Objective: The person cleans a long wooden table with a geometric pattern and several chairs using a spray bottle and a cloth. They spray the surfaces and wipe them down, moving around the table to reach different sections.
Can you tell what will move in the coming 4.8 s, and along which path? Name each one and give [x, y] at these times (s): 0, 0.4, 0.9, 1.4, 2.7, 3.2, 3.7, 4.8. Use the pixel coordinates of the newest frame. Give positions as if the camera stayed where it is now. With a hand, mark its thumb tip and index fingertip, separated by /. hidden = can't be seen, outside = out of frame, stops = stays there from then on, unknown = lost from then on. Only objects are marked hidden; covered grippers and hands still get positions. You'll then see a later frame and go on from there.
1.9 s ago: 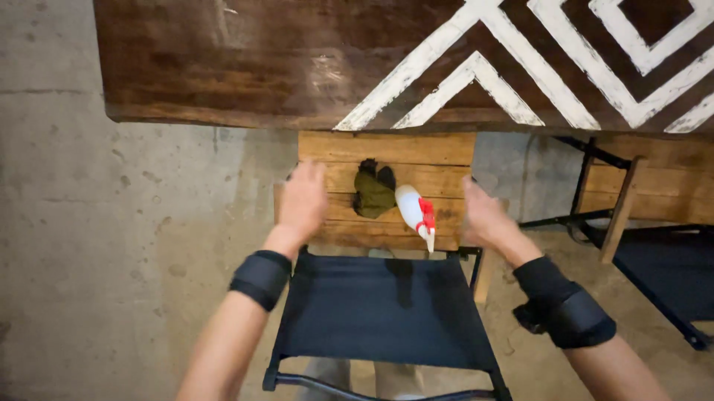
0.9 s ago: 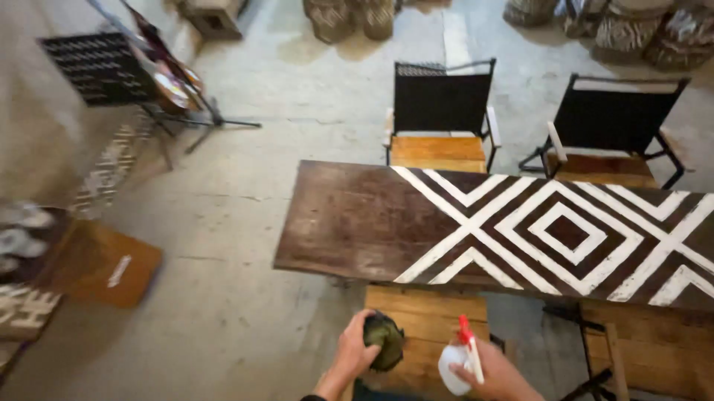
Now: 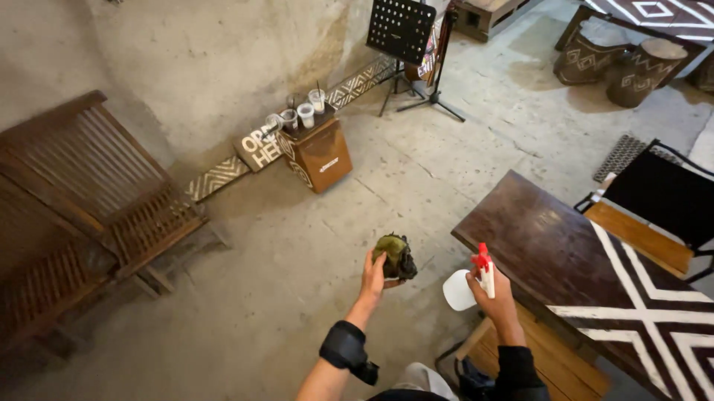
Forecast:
olive green cloth: [394, 257] [389, 203] [370, 131] [424, 74] [557, 10] [622, 27] outside outside
white spray bottle with red nozzle: [466, 283] [457, 238] [422, 146] [457, 108] [575, 34] [657, 64] [676, 29] outside
left hand: [384, 256]/[383, 248] [378, 198]/[382, 197] [375, 139]/[363, 131] [426, 83]/[428, 77] [554, 18]/[557, 17] [619, 29]/[623, 34] outside outside
right hand: [470, 277]/[475, 262] [451, 221]/[455, 211] [419, 131]/[421, 124] [457, 93]/[465, 87] [578, 26]/[589, 16] [660, 53]/[671, 46] [690, 16]/[701, 6] outside

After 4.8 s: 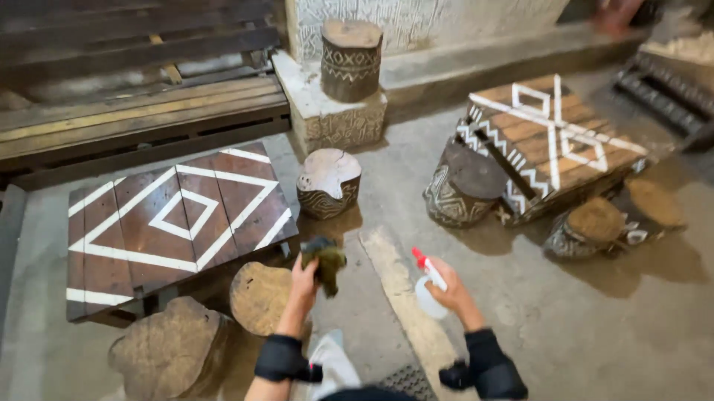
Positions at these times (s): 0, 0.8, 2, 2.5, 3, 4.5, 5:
olive green cloth: [324, 263] [353, 145] [357, 69] [414, 46] [461, 22] [542, 53] [524, 55]
white spray bottle with red nozzle: [432, 288] [436, 164] [421, 65] [468, 51] [498, 58] [501, 45] [488, 44]
left hand: [317, 260]/[316, 250] [337, 134]/[346, 136] [356, 68]/[343, 63] [407, 40]/[408, 42] [462, 18]/[459, 17] [548, 48]/[550, 57] [529, 53]/[531, 60]
right hand: [428, 283]/[425, 262] [432, 160]/[426, 148] [418, 64]/[412, 56] [467, 53]/[462, 46] [497, 55]/[500, 48] [504, 46]/[511, 51] [490, 45]/[497, 50]

